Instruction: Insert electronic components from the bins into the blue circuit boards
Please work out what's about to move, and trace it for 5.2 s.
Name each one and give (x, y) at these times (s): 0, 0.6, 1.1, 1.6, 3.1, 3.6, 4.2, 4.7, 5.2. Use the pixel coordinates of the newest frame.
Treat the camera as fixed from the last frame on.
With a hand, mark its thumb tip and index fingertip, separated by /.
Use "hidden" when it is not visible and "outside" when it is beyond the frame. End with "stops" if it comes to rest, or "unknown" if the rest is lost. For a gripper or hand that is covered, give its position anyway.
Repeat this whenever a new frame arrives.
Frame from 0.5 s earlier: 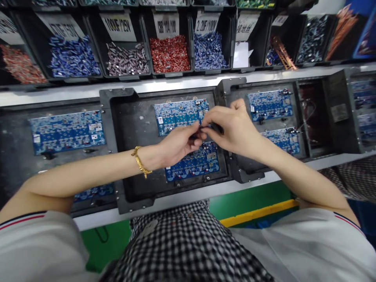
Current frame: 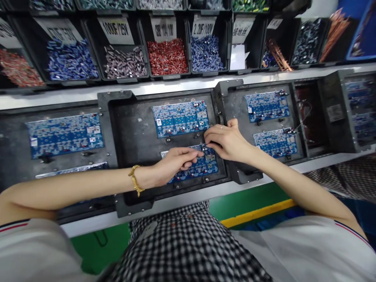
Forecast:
bunch of dark capacitors: hidden hidden hidden hidden hidden hidden (180, 98) (198, 124) (185, 127)
left hand: (199, 154)/(204, 157) (199, 144)/(201, 156) (199, 144)/(202, 156) (189, 150)/(198, 154) unknown
right hand: (211, 141)/(209, 145) (213, 139)/(208, 146) (208, 145)/(207, 147) (210, 144)/(206, 146) (218, 101)/(214, 105) (219, 95)/(218, 100) (215, 96)/(217, 100) (203, 124)/(202, 127) (223, 101)/(222, 103)

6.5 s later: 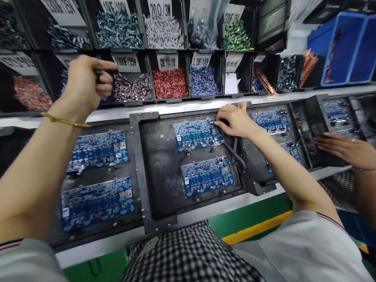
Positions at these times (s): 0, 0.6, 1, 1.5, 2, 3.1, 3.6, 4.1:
black tray with two blue circuit boards: (79, 179) (79, 179) (79, 179) (79, 179) (79, 179) (79, 179) (107, 168) (126, 161)
black tray with two blue circuit boards: (191, 160) (191, 160) (191, 160) (191, 160) (191, 160) (191, 160) (191, 160) (224, 155)
bunch of dark capacitors: (100, 75) (172, 159) (176, 179) (174, 172) (195, 176) (199, 192) hidden hidden
left hand: (108, 67)/(113, 62) (175, 139)/(180, 152) (178, 167)/(184, 173) (178, 164)/(185, 165) (197, 165)/(202, 177) (202, 186)/(204, 198) unknown
right hand: (216, 122)/(217, 124) (179, 150)/(180, 149) (182, 144)/(181, 145) (181, 143)/(180, 143) (200, 172)/(203, 171) (204, 190)/(204, 187) (192, 188)/(191, 188) (228, 179)/(226, 178)

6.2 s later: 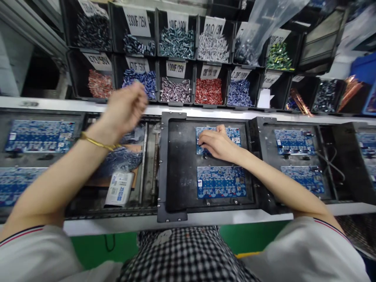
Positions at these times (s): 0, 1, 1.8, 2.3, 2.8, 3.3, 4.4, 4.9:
few small black components: (140, 96) (195, 147) (200, 151) (202, 148) hidden hidden hidden hidden
bunch of blue capacitors: hidden hidden hidden hidden hidden (134, 69) (206, 166) (209, 167)
left hand: (150, 96)/(154, 100) (202, 136)/(202, 146) (205, 146)/(203, 151) (204, 149)/(203, 155) unknown
right hand: (203, 143)/(200, 147) (210, 125)/(210, 128) (206, 128)/(206, 130) (207, 143)/(207, 148) (207, 167)/(206, 171) (207, 167)/(205, 169) (246, 150)/(235, 143) (230, 157)/(227, 158)

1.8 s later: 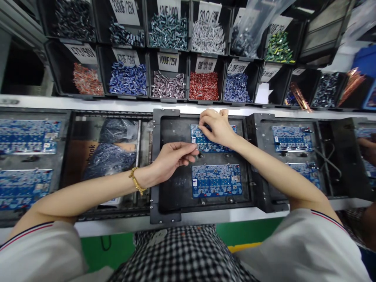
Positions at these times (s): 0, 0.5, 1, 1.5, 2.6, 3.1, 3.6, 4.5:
bunch of blue capacitors: hidden hidden hidden (123, 62) (201, 166) (204, 168) (198, 174) (196, 167)
right hand: (201, 126)/(201, 128) (200, 142)/(201, 148) (202, 167)/(201, 171) (202, 167)/(200, 169) (242, 148)/(231, 141) (225, 157)/(222, 158) (206, 144)/(204, 147) (203, 147)/(205, 148)

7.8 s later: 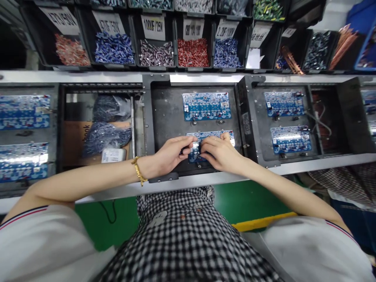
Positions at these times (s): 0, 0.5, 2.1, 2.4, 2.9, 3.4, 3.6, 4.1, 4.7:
bunch of blue capacitors: (189, 147) (190, 149) (199, 146) hidden hidden hidden hidden hidden hidden
bunch of brown capacitors: hidden hidden hidden hidden (167, 52) (189, 74) (200, 86) (216, 132) (213, 142)
left hand: (193, 139)/(198, 141) (194, 138)/(198, 145) (205, 139)/(208, 151) (160, 65)/(165, 68) (172, 65)/(170, 60) unknown
right hand: (202, 153)/(203, 154) (199, 154)/(202, 154) (211, 153)/(217, 154) (227, 144)/(228, 147) (228, 150)/(230, 153) (227, 151)/(230, 154) (226, 147)/(231, 152) (226, 126)/(224, 129) (229, 131)/(229, 133)

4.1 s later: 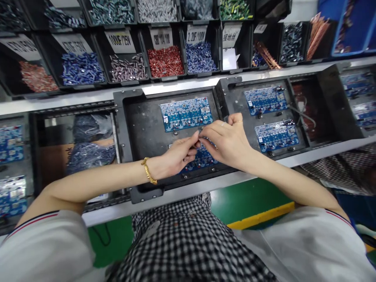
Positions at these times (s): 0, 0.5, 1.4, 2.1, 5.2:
bunch of brown capacitors: (195, 143) (195, 153) (198, 152) (196, 144) hidden
left hand: (201, 131)/(199, 143) (201, 145)/(206, 150) (201, 144)/(205, 150) (199, 139)/(201, 146) (124, 42)/(134, 37)
right hand: (204, 136)/(204, 138) (211, 138)/(213, 139) (214, 138)/(214, 140) (204, 141)/(207, 140) (185, 40)/(182, 50)

